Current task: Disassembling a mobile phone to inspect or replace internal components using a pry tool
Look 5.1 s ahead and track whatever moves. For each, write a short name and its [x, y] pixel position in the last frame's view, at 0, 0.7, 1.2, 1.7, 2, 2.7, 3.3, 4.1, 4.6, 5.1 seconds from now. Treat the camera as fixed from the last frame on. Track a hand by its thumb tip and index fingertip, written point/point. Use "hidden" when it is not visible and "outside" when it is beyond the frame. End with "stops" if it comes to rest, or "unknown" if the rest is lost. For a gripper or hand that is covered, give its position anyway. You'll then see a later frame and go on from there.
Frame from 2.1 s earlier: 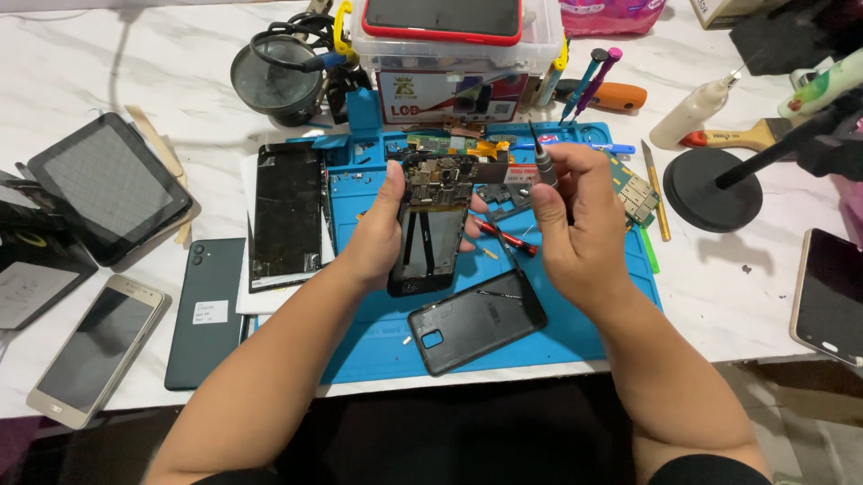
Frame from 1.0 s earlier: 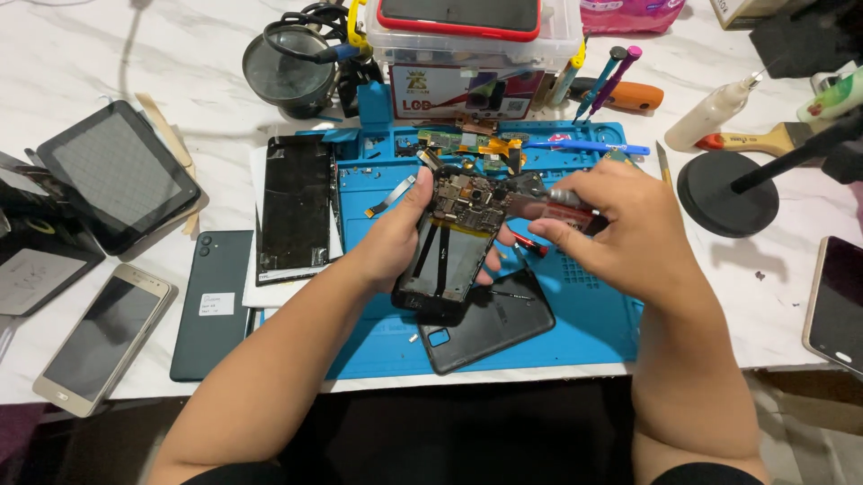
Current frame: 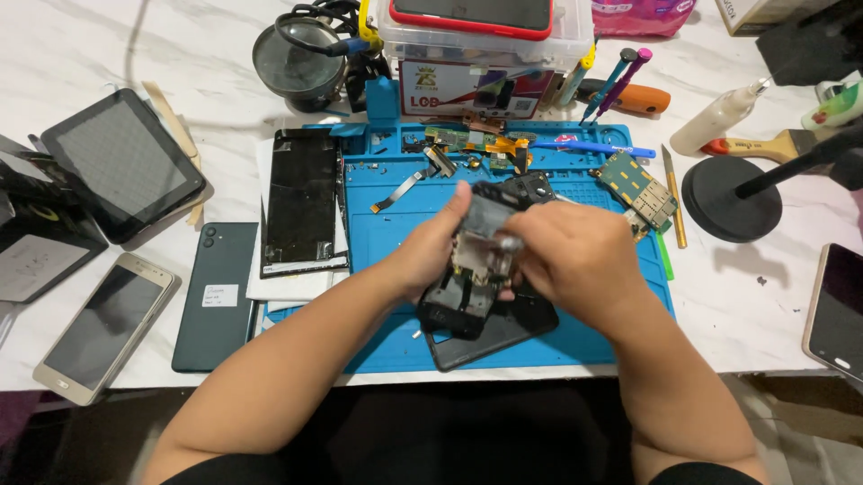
black phone screen assembly: [472, 260] [448, 222] [464, 253] [462, 252] [465, 252] [406, 175] [444, 223] [434, 253] [444, 272] [448, 256]
phone motherboard with metal shields: [480, 253] [463, 219] [491, 205] [491, 210] [498, 230] [463, 303] [585, 211] [516, 205] [510, 206] [621, 148]
flat metal pry tool with red label: [521, 224] [499, 253] [554, 183] [555, 187] [524, 236] [471, 385] [654, 229] [549, 190] [527, 208] [666, 132]
gray precision screwdriver: [508, 242] [524, 205] [534, 181] [535, 187] [510, 226] [465, 353] [639, 211] hidden hidden hidden
left hand: [459, 187]/[517, 240] [421, 158]/[490, 192] [447, 172]/[515, 231] [441, 172]/[504, 218] [450, 182]/[510, 231] [343, 122]/[435, 143] [449, 163]/[431, 119] [451, 170]/[463, 191] [478, 217]/[474, 221] [461, 204]/[460, 186]
right hand: [515, 231]/[506, 231] [473, 240]/[478, 216] [524, 194]/[521, 206] [514, 202]/[517, 213] [476, 234]/[489, 218] [468, 292]/[475, 303] [579, 203]/[597, 211] [504, 203]/[515, 201] [499, 208]/[514, 204] [593, 139]/[627, 145]

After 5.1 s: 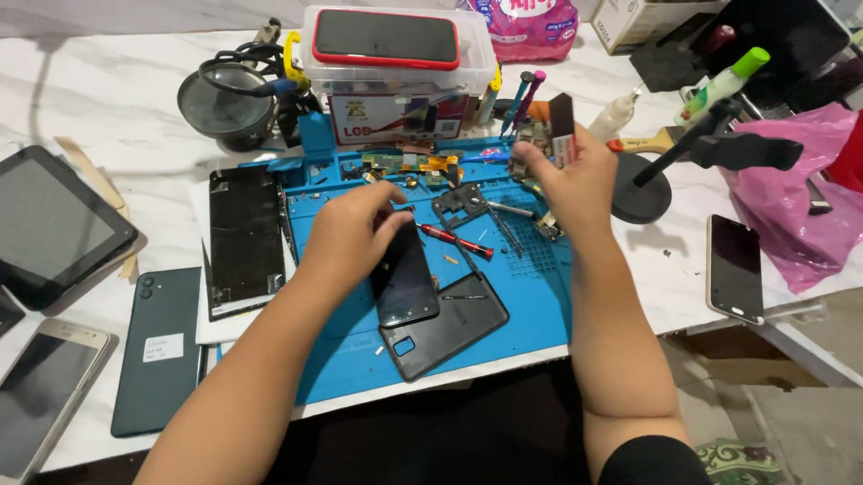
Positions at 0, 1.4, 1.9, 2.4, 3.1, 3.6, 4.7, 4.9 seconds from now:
black phone screen assembly: [402, 267] [397, 264] [405, 245] [416, 246] [412, 252] [411, 252] [419, 281] [417, 280]
phone motherboard with metal shields: [535, 151] hidden [557, 183] [557, 183] [547, 179] [523, 171] [450, 227] [448, 228]
flat metal pry tool with red label: [562, 132] [487, 174] stops
left hand: [407, 217]/[404, 201] [394, 205]/[403, 187] [389, 185]/[403, 180] [386, 187]/[399, 190] [384, 190]/[397, 186] [386, 189]/[399, 183] [428, 238]/[429, 208] [424, 230]/[433, 209]
right hand: [512, 146]/[541, 148] [510, 197]/[508, 161] [580, 116]/[574, 109] [616, 110]/[611, 107] [555, 188]/[576, 160] [545, 154]/[542, 179] [458, 233]/[461, 222] [454, 239]/[461, 224]

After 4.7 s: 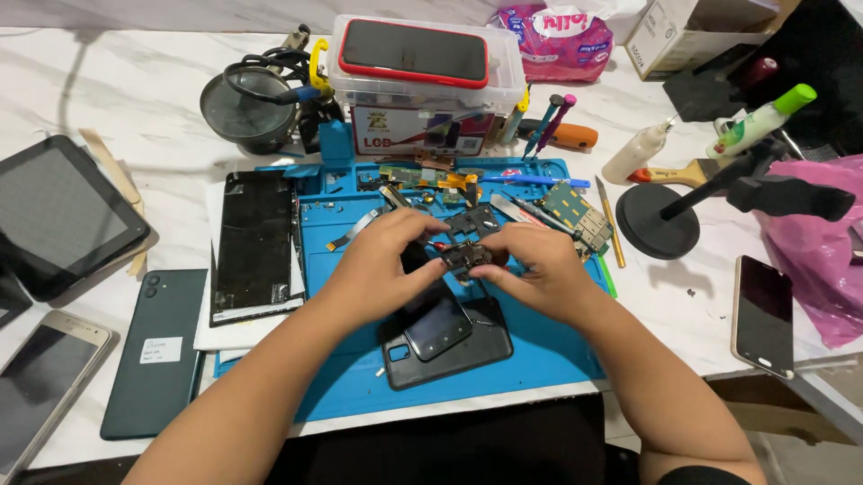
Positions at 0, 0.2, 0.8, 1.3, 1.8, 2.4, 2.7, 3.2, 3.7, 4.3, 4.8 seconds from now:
black phone screen assembly: [429, 307] [427, 308] [439, 329] [425, 307] [428, 313] [431, 317] [429, 318] [429, 314] [429, 313] [431, 315] [432, 320]
phone motherboard with metal shields: [467, 256] [464, 256] [464, 271] [453, 244] [457, 252] [460, 259] [460, 260] [458, 256] [455, 250] [451, 246] [448, 252]
left hand: [442, 263]/[445, 232] [439, 255]/[450, 234] [457, 266]/[450, 252] [442, 242]/[435, 231] [451, 250]/[447, 237] [447, 246]/[446, 236] [448, 241]/[448, 238] [446, 240]/[444, 233] [447, 244]/[442, 230] [441, 243]/[437, 231] [444, 251]/[440, 241]
right hand: [474, 262]/[478, 250] [469, 267]/[477, 252] [473, 268]/[479, 267] [529, 206]/[516, 219] [472, 259]/[473, 249] [479, 260]/[465, 251] [474, 259]/[467, 262] [474, 262]/[473, 265] [477, 242]/[462, 240] [460, 265]/[464, 226] [450, 268]/[457, 256]

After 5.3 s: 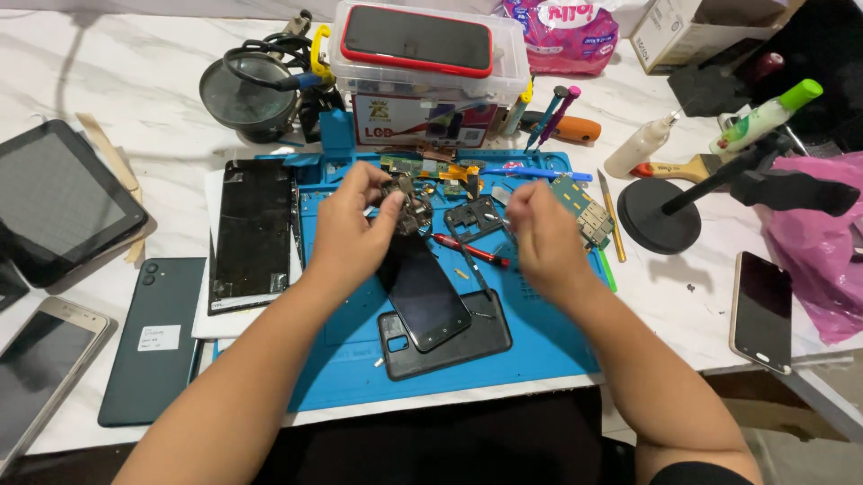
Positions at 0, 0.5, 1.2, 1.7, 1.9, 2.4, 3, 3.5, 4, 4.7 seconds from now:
black phone screen assembly: [419, 286] [429, 298] [423, 287] [424, 286] [426, 280] [435, 247] [441, 242] [391, 198] [399, 204] [389, 192]
phone motherboard with metal shields: [409, 207] [452, 241] [573, 197] stops
black plastic phone midframe: [472, 220] [472, 220] [472, 220] [472, 220] [472, 220] [472, 220] [467, 216] [463, 213] [458, 205] [454, 208]
red precision screwdriver: [469, 251] [469, 251] [469, 251] [469, 251] [469, 251] [469, 251] [469, 251] [469, 251] [456, 231] [466, 251]
left hand: [397, 196]/[390, 185] [439, 233]/[434, 220] [401, 257]/[397, 225] [415, 279]/[407, 203] [422, 236]/[425, 210] [418, 196]/[415, 180] [472, 296]/[451, 179] [395, 188]/[391, 160] [404, 186]/[394, 176] [394, 181]/[379, 170]
right hand: [517, 209]/[509, 221] [503, 168]/[503, 156] [578, 191]/[576, 169] [576, 183]/[575, 157] [518, 211]/[510, 191] [460, 269]/[470, 257] [475, 261]/[478, 262] [486, 238]/[486, 229] [482, 245]/[481, 231] [530, 216]/[521, 205]

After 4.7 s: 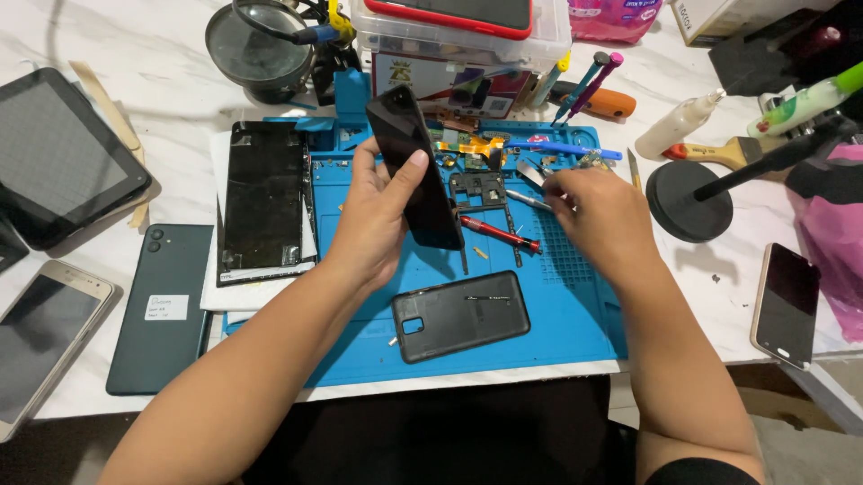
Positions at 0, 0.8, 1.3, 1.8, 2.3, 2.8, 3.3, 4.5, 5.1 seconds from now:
black phone screen assembly: [415, 170] [445, 193] [433, 236] [431, 235] [437, 238] [433, 236] [447, 221] [451, 216] [444, 228]
flat metal pry tool with red label: [535, 176] [559, 159] [592, 165] [679, 193] [680, 200] [661, 226] hidden [595, 222] [577, 226]
left hand: [422, 157]/[404, 145] [468, 204]/[434, 153] [400, 159]/[508, 195] [401, 157]/[514, 199] [407, 165]/[466, 190] [402, 160]/[478, 194] [429, 166]/[441, 191] [479, 206]/[442, 176] [444, 186]/[429, 200]
right hand: [558, 201]/[549, 189] [572, 172]/[576, 173] [582, 178]/[594, 149] [669, 161]/[649, 160] [557, 184]/[567, 167] [530, 205]/[550, 192] [533, 208]/[542, 204] [529, 196]/[532, 189] [501, 213]/[510, 211]

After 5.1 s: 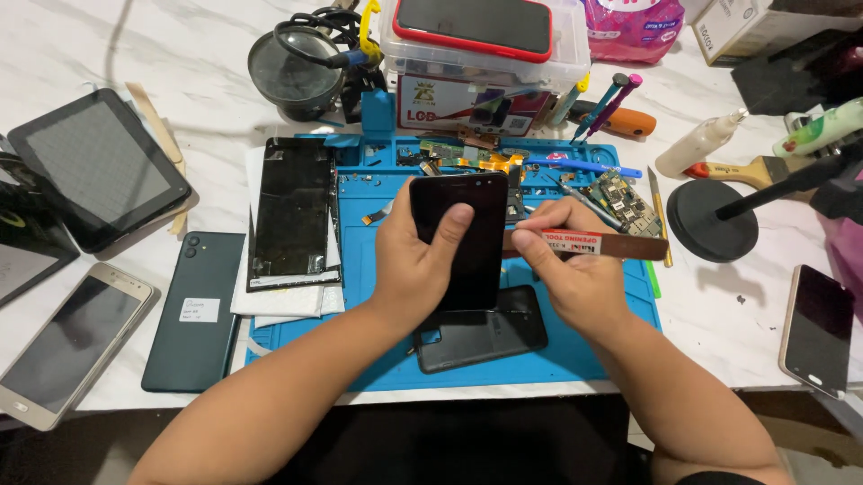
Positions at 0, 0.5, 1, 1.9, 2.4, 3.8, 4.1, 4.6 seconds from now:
black phone screen assembly: [462, 242] [464, 235] [463, 213] [465, 217] [450, 214] [437, 214] [468, 224] [508, 266]
flat metal pry tool with red label: [584, 244] [566, 310] [523, 314] [536, 278] [540, 245] [515, 260] [570, 281] [545, 318]
left hand: [463, 203]/[449, 215] [436, 197]/[445, 204] [437, 193]/[437, 136] [480, 237]/[484, 156] [445, 201]/[429, 134] [437, 216]/[423, 135] [482, 260]/[446, 141] [490, 288]/[523, 209]
right hand: [519, 229]/[527, 228] [493, 258]/[493, 255] [488, 252]/[480, 251] [487, 247]/[496, 249] [490, 242]/[501, 239] [476, 256]/[488, 257] [534, 250]/[525, 245] [523, 274]/[509, 283]

